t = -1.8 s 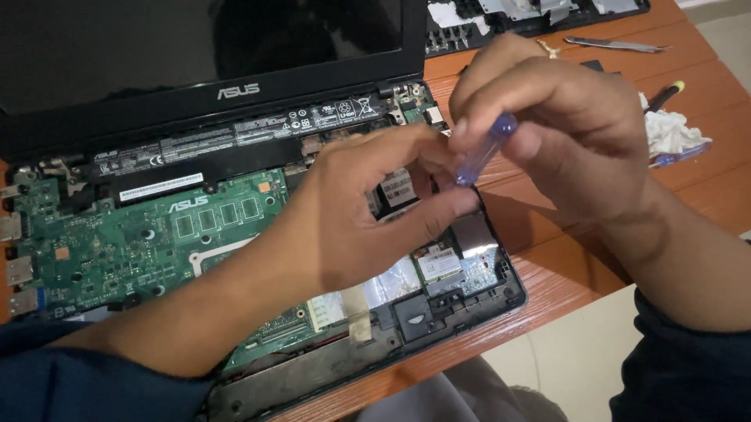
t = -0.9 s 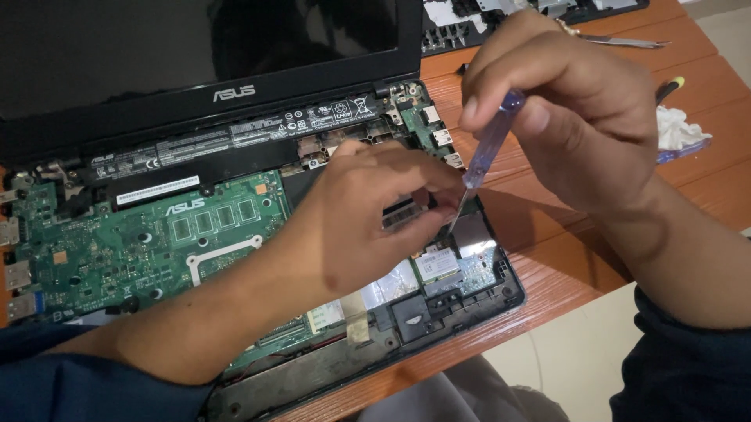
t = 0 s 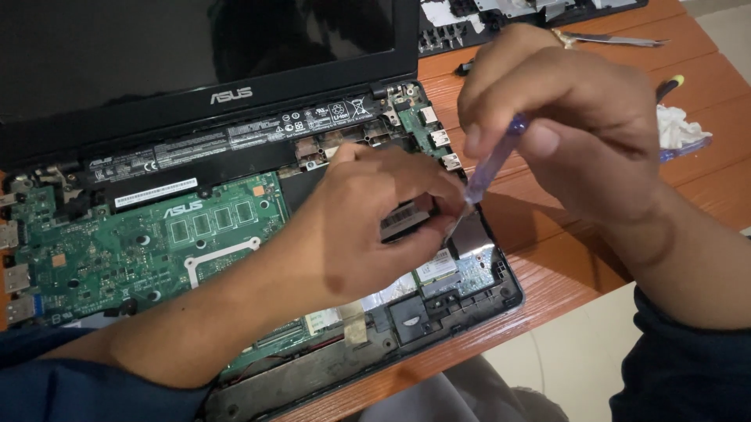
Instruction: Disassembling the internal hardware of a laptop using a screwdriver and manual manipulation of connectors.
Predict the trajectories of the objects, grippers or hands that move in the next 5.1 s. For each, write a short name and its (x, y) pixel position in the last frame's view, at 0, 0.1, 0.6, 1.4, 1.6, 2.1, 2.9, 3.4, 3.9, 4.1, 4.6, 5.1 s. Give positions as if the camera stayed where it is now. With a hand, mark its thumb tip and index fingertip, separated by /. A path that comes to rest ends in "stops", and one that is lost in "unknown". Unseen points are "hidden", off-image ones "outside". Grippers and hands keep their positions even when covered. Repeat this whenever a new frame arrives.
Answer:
clear purple-handled screwdriver: (487, 171) (490, 176) (488, 164) (460, 128) (460, 130) (464, 139) (455, 151) (454, 185) (458, 186) (464, 187) (462, 202) (468, 199)
left hand: (450, 221)/(461, 220) (445, 221)/(468, 224) (460, 227)/(452, 221) (438, 221)/(438, 221) (439, 219)/(438, 223) (436, 221)/(440, 228) (437, 236)/(448, 241) (430, 270)/(443, 274) (430, 268)/(443, 269) (438, 273)/(452, 281) (437, 282)/(446, 284) (441, 282)/(449, 285)
right hand: (531, 130)/(474, 145) (538, 129)/(482, 152) (505, 138)/(460, 106) (482, 74)/(461, 58) (482, 78)/(458, 65) (486, 90)/(465, 71) (461, 166)/(417, 117) (450, 212)/(437, 174) (449, 212)/(437, 172) (456, 209)/(443, 176) (454, 233)/(439, 198) (457, 234)/(440, 198)

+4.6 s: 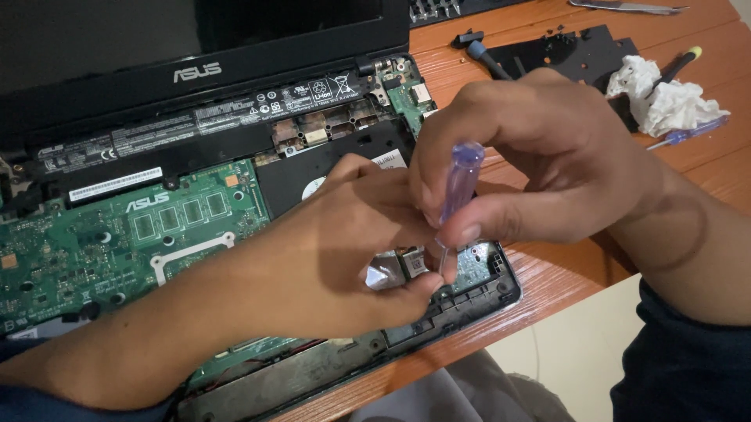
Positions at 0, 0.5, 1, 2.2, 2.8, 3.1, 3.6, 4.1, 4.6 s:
clear purple-handled screwdriver: (458, 199) (465, 196) (461, 208) (460, 217) (470, 216) (469, 228) (476, 216) (465, 217) (479, 202)
left hand: (430, 285)/(440, 286) (434, 285)/(443, 287) (437, 285)/(429, 294) (435, 290)/(420, 298) (431, 290)/(420, 297) (427, 295)/(426, 297) (440, 290)/(431, 295) (434, 285)/(429, 296) (435, 294)/(440, 295)
right hand: (449, 234)/(431, 194) (452, 235)/(433, 194) (452, 247)/(430, 212) (453, 252)/(432, 220) (456, 256)/(439, 215) (454, 276)/(435, 232) (462, 253)/(447, 220) (453, 252)/(435, 218) (468, 232)/(447, 198)

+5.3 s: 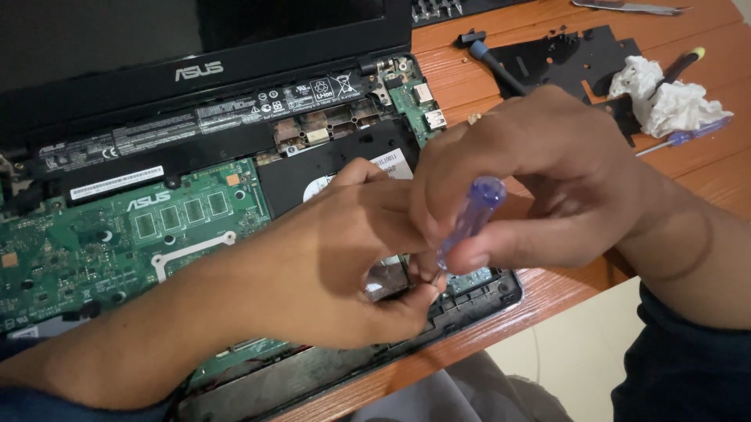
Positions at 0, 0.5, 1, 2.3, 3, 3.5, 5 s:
clear purple-handled screwdriver: (469, 223) (476, 224) (475, 223) (459, 231) (462, 225) (483, 91) (531, 43)
left hand: (429, 295)/(410, 302) (429, 296)/(413, 301) (420, 298)/(407, 302) (425, 312)/(394, 320) (420, 317)/(398, 320) (401, 180)/(397, 200) outside/(58, 397)
right hand: (456, 262)/(440, 226) (460, 262)/(452, 227) (464, 263)/(447, 223) (449, 270)/(432, 225) (454, 263)/(433, 219) (491, 79)/(480, 57) (507, 26)/(507, 7)

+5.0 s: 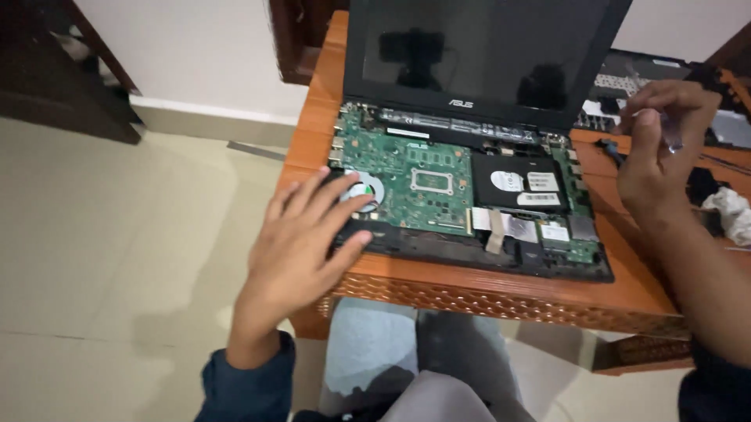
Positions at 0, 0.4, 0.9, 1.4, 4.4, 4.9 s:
clear purple-handled screwdriver: (662, 123) (625, 138) (603, 148) (620, 135) hidden hidden
left hand: (368, 233)/(372, 195) (379, 255)/(380, 205) (354, 252)/(374, 214) (364, 249)/(374, 199) outside outside
right hand: (652, 112)/(653, 107) (603, 132)/(608, 122) (594, 140)/(598, 134) (602, 133)/(612, 128) unknown

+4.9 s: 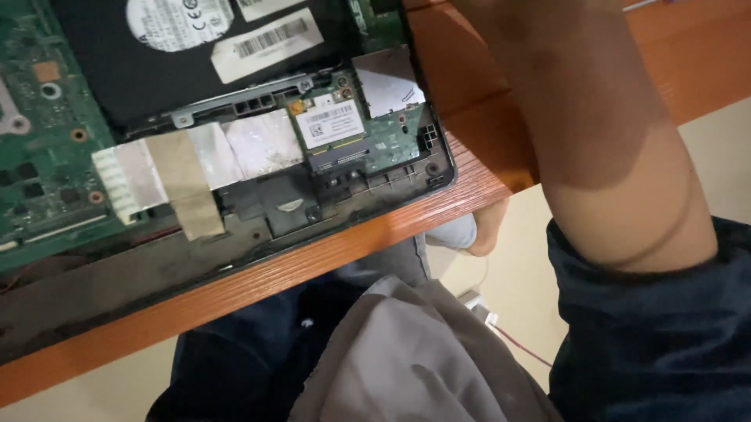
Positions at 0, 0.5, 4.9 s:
left hand: (331, 314)/(332, 313) (321, 330)/(322, 327) (266, 322)/(339, 233)

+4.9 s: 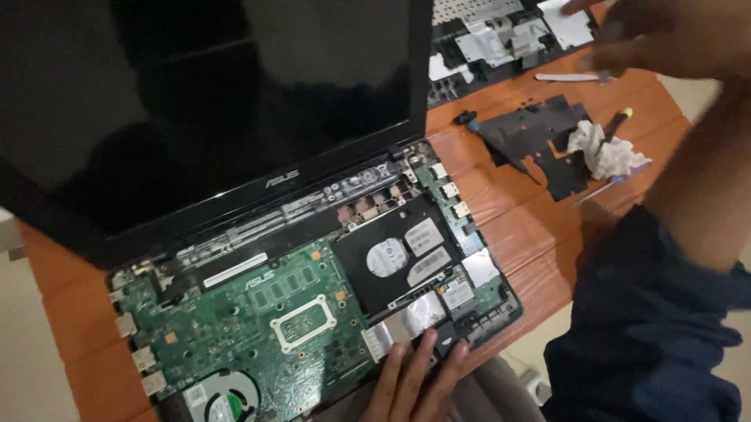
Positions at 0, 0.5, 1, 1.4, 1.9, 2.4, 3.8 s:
left hand: (450, 404)/(468, 347) (451, 379)/(462, 348) (451, 380)/(463, 347) (452, 382)/(459, 347) (456, 384)/(460, 349) (460, 392)/(465, 345) (463, 399)/(471, 353)

